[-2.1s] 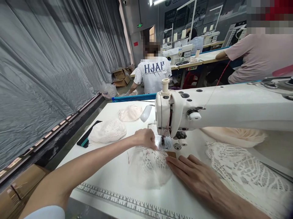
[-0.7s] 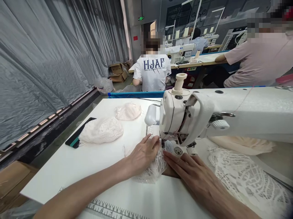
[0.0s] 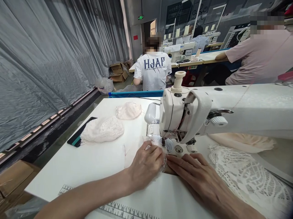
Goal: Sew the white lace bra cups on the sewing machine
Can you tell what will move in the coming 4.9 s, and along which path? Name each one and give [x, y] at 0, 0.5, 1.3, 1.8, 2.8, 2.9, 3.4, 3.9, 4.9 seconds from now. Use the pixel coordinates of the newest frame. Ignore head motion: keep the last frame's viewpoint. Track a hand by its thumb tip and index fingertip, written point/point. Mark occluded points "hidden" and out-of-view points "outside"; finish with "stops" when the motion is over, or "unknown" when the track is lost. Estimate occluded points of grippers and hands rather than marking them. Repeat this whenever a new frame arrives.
white lace bra cup: [151, 153] [150, 152] [155, 177] hidden hidden hidden hidden outside outside
left hand: [162, 156]/[164, 158] [161, 152]/[161, 157] [151, 180]/[157, 181] unknown
right hand: [181, 169]/[166, 163] [181, 168]/[167, 161] [168, 192]/[163, 161] unknown

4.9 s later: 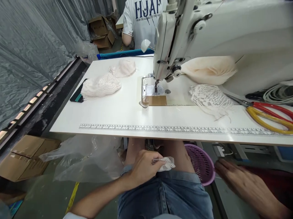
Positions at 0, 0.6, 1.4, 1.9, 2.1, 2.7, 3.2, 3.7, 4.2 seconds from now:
white lace bra cup: [166, 164] [162, 152] [165, 169] [162, 171] [163, 171] [162, 172] [163, 172] [164, 172] [162, 171]
left hand: [165, 159]/[166, 162] [166, 167]/[171, 153] [162, 166]/[157, 168] [163, 174]/[156, 174] [165, 175]/[160, 173] [165, 175]/[158, 174] [166, 172]/[156, 173] [165, 179]/[159, 174] [162, 176]/[156, 172]

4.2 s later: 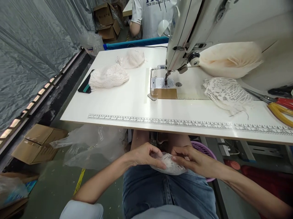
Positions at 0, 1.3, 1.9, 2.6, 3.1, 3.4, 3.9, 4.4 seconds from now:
white lace bra cup: [169, 164] [164, 106] [161, 95] [160, 93] [160, 92] [159, 89] [158, 85] [166, 83]
left hand: [170, 169]/[164, 165] [172, 93]/[168, 90] [162, 80]/[158, 81] [160, 81]/[168, 84] [161, 81]/[166, 85] [169, 90]/[167, 90] [174, 90]/[166, 89] [163, 84]/[165, 89]
right hand: [171, 158]/[179, 165] [185, 90]/[173, 92] [183, 88]/[170, 89] [182, 85]/[169, 84] [180, 85]/[169, 84] [179, 86]/[170, 86] [182, 84]/[173, 89] [176, 92]/[173, 78]

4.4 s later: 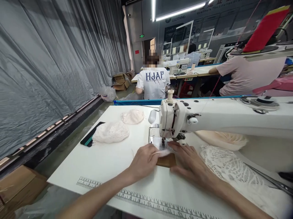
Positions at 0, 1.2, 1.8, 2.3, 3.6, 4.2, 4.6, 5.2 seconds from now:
white lace bra cup: [161, 152] outside outside outside outside outside outside outside
white lace piece with mesh lining: [231, 170] [231, 170] [231, 170] [218, 191] outside outside outside outside
left hand: [158, 153]/[160, 158] outside unknown
right hand: [172, 165]/[167, 147] outside [209, 203]/[205, 171] outside/[184, 195] outside outside outside outside

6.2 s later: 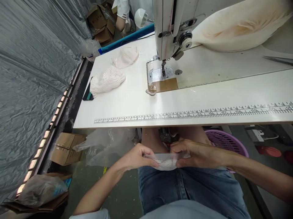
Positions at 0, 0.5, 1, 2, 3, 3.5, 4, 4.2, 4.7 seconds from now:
white lace bra cup: [165, 162] [162, 161] [164, 164] [159, 164] [168, 168] [167, 168] [165, 171] stops
white lace piece with mesh lining: [168, 163] [165, 162] [167, 165] [160, 163] [172, 168] [170, 168] [167, 171] stops
left hand: [160, 166]/[158, 165] [159, 165]/[154, 164] [163, 168]/[163, 164] [150, 167]/[148, 164] [153, 172]/[154, 169] [160, 172]/[161, 168] [162, 176]/[162, 171] [163, 176]/[164, 171] [162, 174]/[161, 171]
right hand: [176, 165]/[178, 167] [173, 163]/[174, 165] [173, 159]/[176, 167] [179, 164]/[176, 160] [187, 163]/[183, 169] [175, 169]/[174, 171] [173, 172]/[174, 175] [175, 174]/[175, 174] [173, 171]/[174, 174]

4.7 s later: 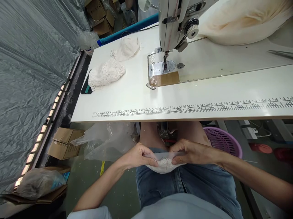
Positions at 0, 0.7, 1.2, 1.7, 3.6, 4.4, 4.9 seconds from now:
white lace bra cup: [164, 163] [172, 118] [183, 75] [170, 99] [178, 102] [177, 97] [177, 98]
white lace piece with mesh lining: [166, 164] [239, 81] [273, 69] stops
left hand: [161, 166]/[160, 163] [180, 112]/[173, 112] [174, 72]/[169, 74] [165, 111]/[169, 113] [169, 113]/[171, 113] [167, 114]/[172, 113] [167, 114]/[170, 116]
right hand: [172, 163]/[172, 166] outside/[272, 51] [202, 68]/[203, 75] [174, 102]/[173, 105] unknown

